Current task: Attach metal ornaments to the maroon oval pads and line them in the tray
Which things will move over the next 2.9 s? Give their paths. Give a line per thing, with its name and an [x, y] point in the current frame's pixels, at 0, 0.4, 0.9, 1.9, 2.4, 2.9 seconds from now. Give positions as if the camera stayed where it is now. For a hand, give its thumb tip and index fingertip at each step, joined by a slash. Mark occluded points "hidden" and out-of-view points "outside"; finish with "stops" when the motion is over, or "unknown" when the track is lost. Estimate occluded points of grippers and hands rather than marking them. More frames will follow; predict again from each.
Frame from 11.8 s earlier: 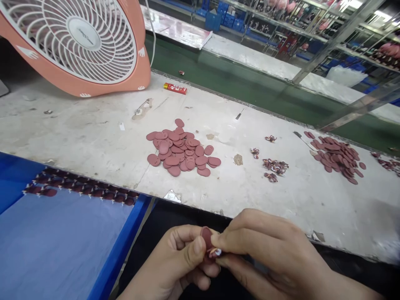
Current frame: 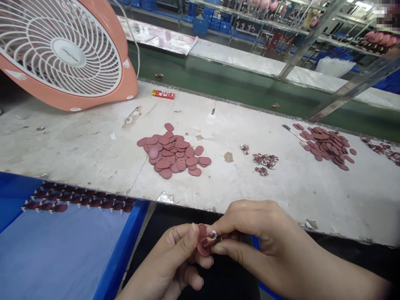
maroon oval pad: [202, 240] [200, 239] [196, 236] [195, 250] [193, 244] [190, 238]
metal ornament: [211, 238] [207, 240] [201, 237] [204, 266] [199, 257] [194, 247]
left hand: [207, 229]/[209, 246] [202, 226]/[204, 244] [196, 223]/[202, 239] [202, 236]/[204, 269] unknown
right hand: [217, 245]/[202, 250] [216, 245]/[205, 252] [210, 240]/[201, 250] [215, 255]/[202, 266] unknown

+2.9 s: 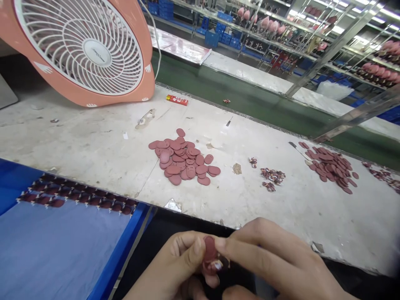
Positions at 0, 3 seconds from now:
right hand: [231, 278]/[217, 245] [246, 147]/[253, 136]

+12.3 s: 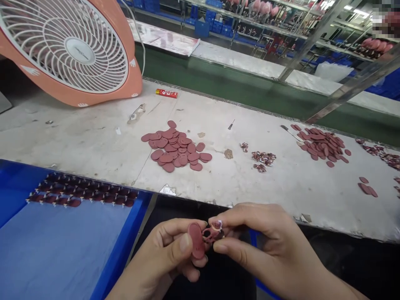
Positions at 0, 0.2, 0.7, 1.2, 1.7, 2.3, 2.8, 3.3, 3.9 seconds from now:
maroon oval pad: [197, 241] [198, 239] [199, 235] [197, 234] [196, 233] [192, 228] [191, 226] [190, 223] [191, 220]
metal ornament: [213, 232] [211, 234] [208, 234] [206, 233] [203, 233] [199, 230] [199, 233] [199, 236] [196, 223]
left hand: [195, 234]/[205, 236] [200, 231]/[208, 235] [199, 227]/[208, 240] [199, 225]/[207, 238] [199, 225]/[204, 237] [195, 221]/[203, 233] unknown
right hand: [215, 248]/[212, 239] [214, 250]/[207, 239] [214, 245]/[204, 239] [212, 242]/[202, 237] [210, 243]/[200, 245] [208, 234]/[199, 235] unknown

